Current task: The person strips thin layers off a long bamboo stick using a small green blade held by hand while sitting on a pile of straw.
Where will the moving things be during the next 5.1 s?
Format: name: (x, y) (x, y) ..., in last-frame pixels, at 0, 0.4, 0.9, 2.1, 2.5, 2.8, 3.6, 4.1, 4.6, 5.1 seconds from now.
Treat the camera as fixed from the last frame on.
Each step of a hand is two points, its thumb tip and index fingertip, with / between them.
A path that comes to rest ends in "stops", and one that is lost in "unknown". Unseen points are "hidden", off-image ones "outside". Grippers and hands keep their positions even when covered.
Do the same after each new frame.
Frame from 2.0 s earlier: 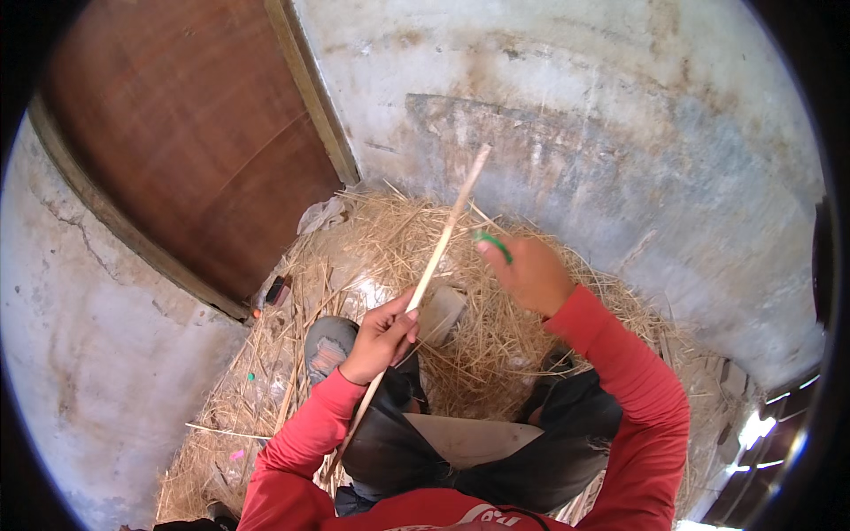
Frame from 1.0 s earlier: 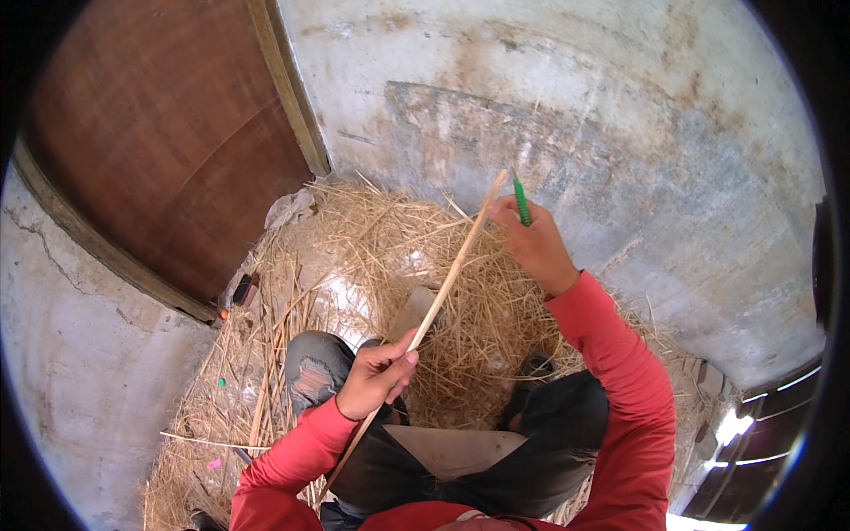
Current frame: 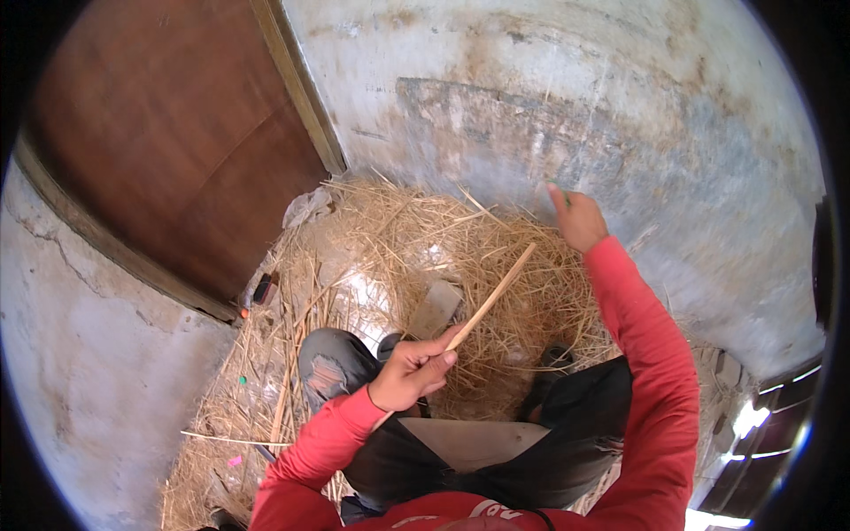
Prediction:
long thin bamboo stick: (449, 349) (417, 348) (422, 359) (461, 277) (519, 244) (509, 250) (428, 247) (425, 250) (433, 275) (430, 250)
green utility knife: (562, 196) (463, 291) (534, 227) (509, 257) (548, 218) (521, 236) (439, 353) (430, 350) (510, 237) (433, 354)
left hand: (453, 360)/(469, 326) (439, 318)/(438, 290) (432, 347)/(433, 325) (341, 352)/(363, 323) (403, 364)/(429, 342) (458, 400)/(467, 365) (389, 362)/(421, 337) (391, 358)/(414, 336) (386, 397)/(408, 375) (390, 360)/(419, 342)
right hand: (549, 192)/(560, 218) (455, 291)/(481, 301) (518, 217)/(537, 245) (476, 267)/(462, 268) (521, 227)/(510, 248) (493, 244)/(499, 260) (433, 367)/(462, 362) (424, 364)/(455, 354) (498, 244)/(522, 265) (424, 369)/(456, 363)

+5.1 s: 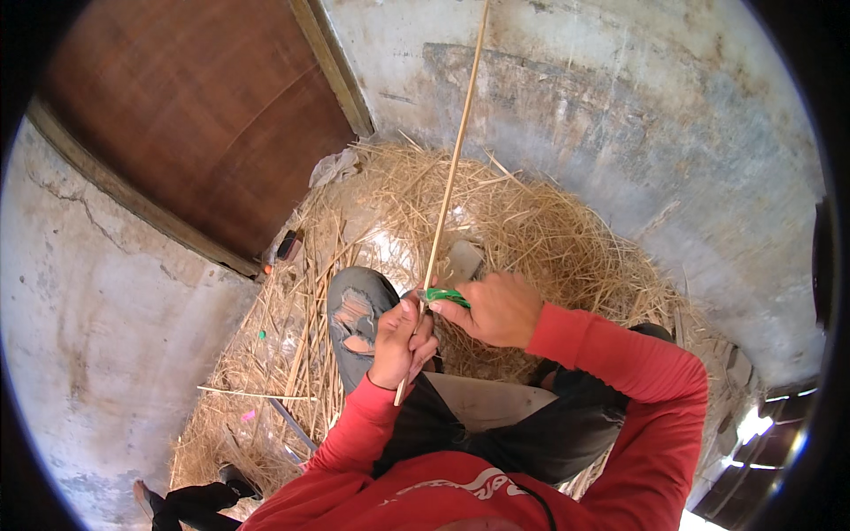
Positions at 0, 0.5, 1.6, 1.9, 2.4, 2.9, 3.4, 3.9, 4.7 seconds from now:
long thin bamboo stick: (449, 192) (481, 254) (421, 192) (436, 192) (436, 210) (441, 252) (396, 187) (406, 165) (401, 183)
green utility knife: (448, 296) (536, 167) (489, 230) (446, 300) (445, 278) (596, 142) (491, 218) (452, 276) (492, 224)
left hand: (405, 296)/(435, 284) (413, 369)/(438, 353) (401, 327)/(404, 293) (417, 313)/(419, 278) (414, 336)/(416, 304) (384, 425)/(383, 398) (417, 338)/(410, 317) (426, 278)/(426, 283) (398, 292)/(408, 280)
right hand: (437, 308)/(471, 308) (518, 168)/(542, 198) (476, 239)/(482, 236) (435, 311)/(461, 307) (437, 286)/(454, 279) (586, 139)/(595, 157) (482, 232)/(506, 220) (452, 290)/(478, 266) (480, 236)/(509, 234)

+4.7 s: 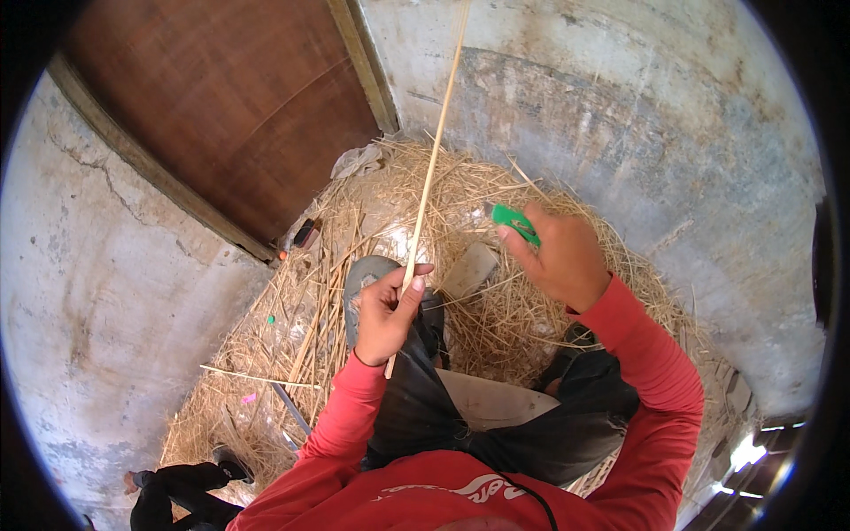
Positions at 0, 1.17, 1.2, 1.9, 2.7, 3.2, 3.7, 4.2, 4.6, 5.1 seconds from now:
long thin bamboo stick: (430, 177) (467, 208) (469, 214) (471, 269) (453, 279) (438, 284) (455, 284) (444, 261) (460, 309) (440, 253)
green utility knife: (515, 223) (484, 235) (494, 221) (649, 150) (504, 209) (463, 283) (503, 225) (462, 282) (568, 154) (454, 278)
left hand: (418, 281)/(428, 272) (430, 325)/(440, 309) (430, 330)/(440, 315) (375, 439)/(384, 432) (416, 347)/(432, 330) (437, 289)/(447, 268) (453, 304)/(464, 278) (437, 298)/(438, 274) (430, 345)/(437, 330) (431, 292)/(431, 272)
right hand: (503, 232)/(530, 234) (477, 239)/(507, 254) (484, 226)/(511, 246) (644, 149)/(640, 173) (471, 224)/(469, 245) (458, 294)/(480, 291) (469, 239)/(481, 248) (452, 290)/(486, 289) (561, 154)/(569, 183) (445, 291)/(477, 284)

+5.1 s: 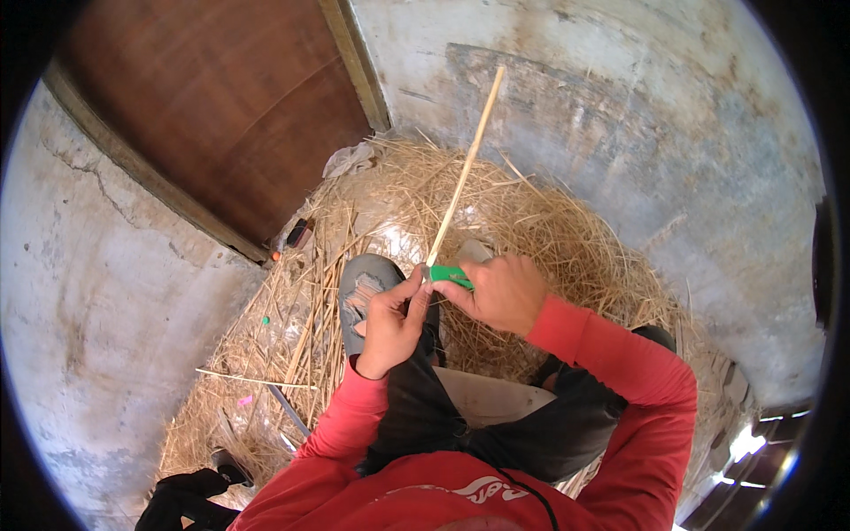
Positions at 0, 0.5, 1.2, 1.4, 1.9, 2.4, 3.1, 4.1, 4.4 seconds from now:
long thin bamboo stick: (436, 250) (449, 347) (430, 260) (439, 249) (447, 264) (440, 272) (448, 262) (519, 393) (516, 386)
green utility knife: (450, 275) (616, 130) (505, 201) (468, 241) (483, 225) (498, 193) (496, 219) (606, 392) (591, 386)
left hand: (428, 290)/(426, 269) (421, 381)/(424, 367) (410, 308)/(426, 294) (419, 300)/(434, 287) (429, 309)/(445, 295) (424, 314)/(439, 298) (429, 306)/(443, 290) (384, 407)/(389, 397) (386, 411)/(390, 401)
right hand: (441, 288)/(473, 281) (606, 131)/(611, 158) (505, 210)/(508, 205) (478, 247)/(480, 245) (476, 241)/(497, 254) (487, 211)/(500, 230) (476, 224)/(486, 246) (608, 398)/(594, 405) (586, 392)/(580, 399)

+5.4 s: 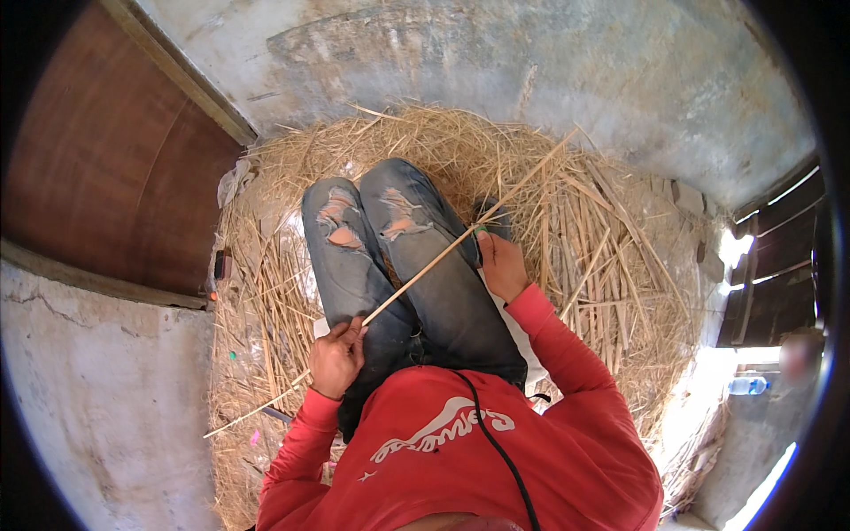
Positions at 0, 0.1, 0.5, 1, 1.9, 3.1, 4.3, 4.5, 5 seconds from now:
long thin bamboo stick: (438, 259) (439, 259) (462, 228) (459, 232) (473, 228) (455, 147) (400, 125) (482, 168) (477, 208)
green utility knife: (479, 230) (478, 231) (447, 257) (464, 247) (472, 241) (469, 226) (566, 171) (487, 238) (445, 278)
left hand: (363, 332)/(360, 320) (364, 329)/(361, 317) (419, 287)/(410, 290) (382, 329)/(380, 312) (398, 315)/(399, 305) (392, 286)/(391, 267) (360, 255)/(376, 245) (403, 287)/(408, 279) (417, 293)/(415, 286)
right hand: (481, 233)/(485, 251) (474, 241)/(477, 251) (448, 262)/(458, 272) (462, 254)/(468, 268) (474, 248)/(480, 261) (462, 234)/(459, 250) (552, 187)/(551, 191) (483, 245)/(489, 253) (438, 286)/(457, 291)

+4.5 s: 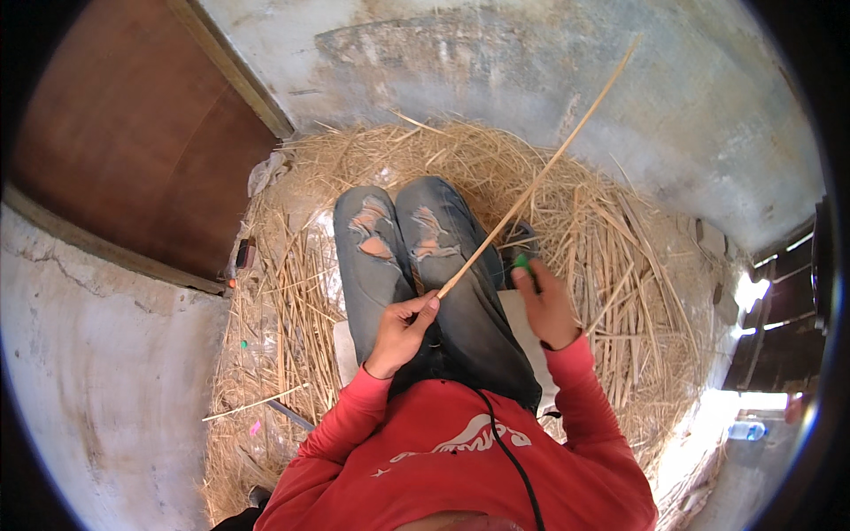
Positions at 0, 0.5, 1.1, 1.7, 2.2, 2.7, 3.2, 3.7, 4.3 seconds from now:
long thin bamboo stick: (526, 194) (516, 233) (477, 274) (474, 282) (478, 269) (464, 276) (472, 268) (468, 273) (461, 273)
green utility knife: (523, 264) (477, 298) (486, 285) (585, 226) (542, 222) (610, 200) (531, 237) (508, 269) hidden
left hand: (436, 302)/(440, 295) (447, 309)/(446, 302) (378, 389)/(377, 377) (338, 401)/(339, 393) (364, 374)/(360, 366) (339, 379)/(336, 371) (327, 379)/(328, 368) (321, 382)/(322, 371) (316, 376)/(316, 365)
right hand: (520, 271)/(523, 279) (469, 305)/(486, 312) (478, 287)/(493, 294) (580, 226)/(580, 230) (534, 228)/(538, 240) (604, 194)/(608, 206) (526, 244)/(536, 246) (503, 269)/(518, 268) (590, 194)/(593, 206)

